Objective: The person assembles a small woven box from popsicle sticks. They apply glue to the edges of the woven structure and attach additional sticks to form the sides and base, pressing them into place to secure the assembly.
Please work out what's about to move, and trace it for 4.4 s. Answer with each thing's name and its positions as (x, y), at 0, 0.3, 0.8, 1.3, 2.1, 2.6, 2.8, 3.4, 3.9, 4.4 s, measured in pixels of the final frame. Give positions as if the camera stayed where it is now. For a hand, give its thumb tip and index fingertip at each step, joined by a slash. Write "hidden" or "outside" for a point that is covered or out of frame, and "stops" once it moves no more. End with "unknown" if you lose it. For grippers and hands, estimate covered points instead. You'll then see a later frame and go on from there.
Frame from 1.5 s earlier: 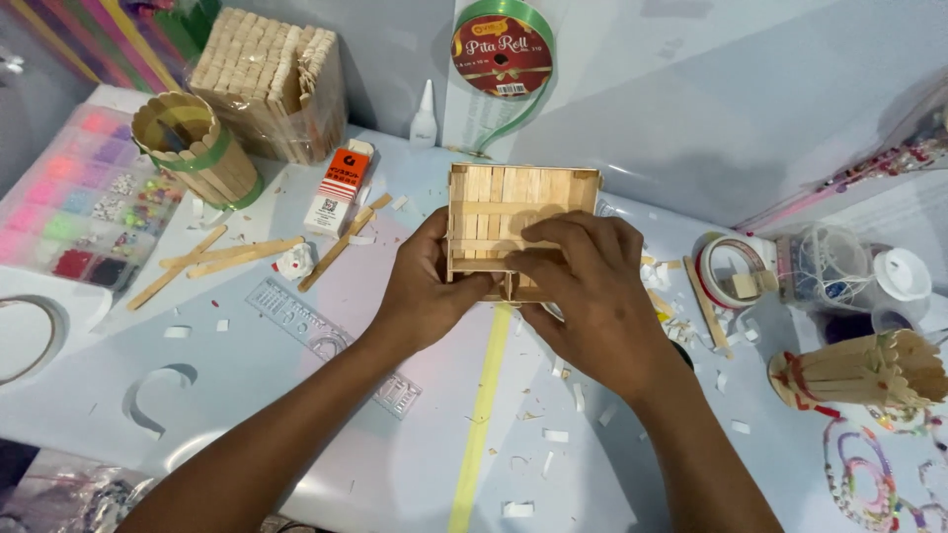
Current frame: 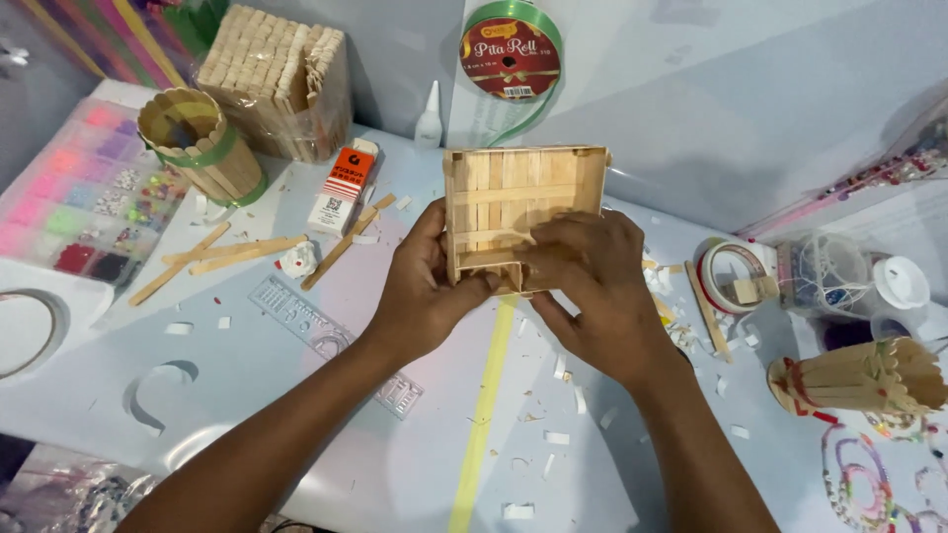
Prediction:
popsicle stick box with dividers: (523, 219) (525, 221) (479, 249) (486, 247) (488, 250) (489, 255) (493, 266) (501, 271) (503, 241) (503, 246)
left hand: (498, 277)/(490, 216) (477, 265)/(487, 202) (424, 273)/(509, 250) (459, 285)/(509, 243) (479, 309)/(506, 220) (411, 262)/(499, 236) (404, 274)/(511, 258) (405, 270)/(516, 262) (489, 248)/(481, 198) (492, 244)/(481, 198)
right hand: (532, 280)/(526, 256) (534, 277)/(523, 261) (505, 321)/(504, 270) (515, 302)/(520, 305) (532, 310)/(529, 313) (498, 350)/(522, 278) (475, 344)/(492, 299) (485, 333)/(488, 306) (509, 293)/(503, 277) (501, 297)/(499, 274)

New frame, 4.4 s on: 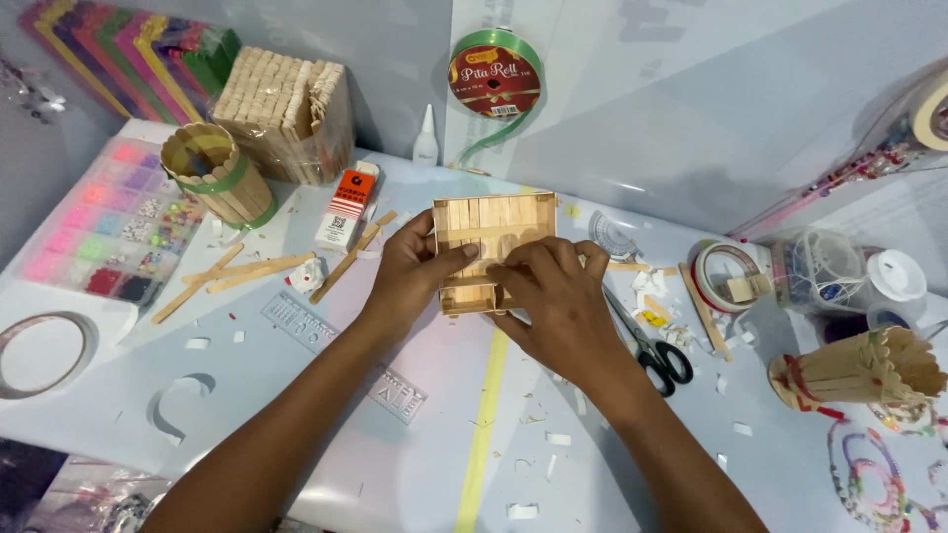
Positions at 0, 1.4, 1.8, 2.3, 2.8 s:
left hand: (484, 250)/(473, 209) (503, 296)/(450, 196) (452, 226)/(413, 181) (459, 293)/(472, 289) (450, 283)/(463, 296)
right hand: (496, 301)/(493, 278) (499, 292)/(504, 273) (494, 317)/(495, 284) (537, 286)/(534, 284) (527, 284)/(527, 293)

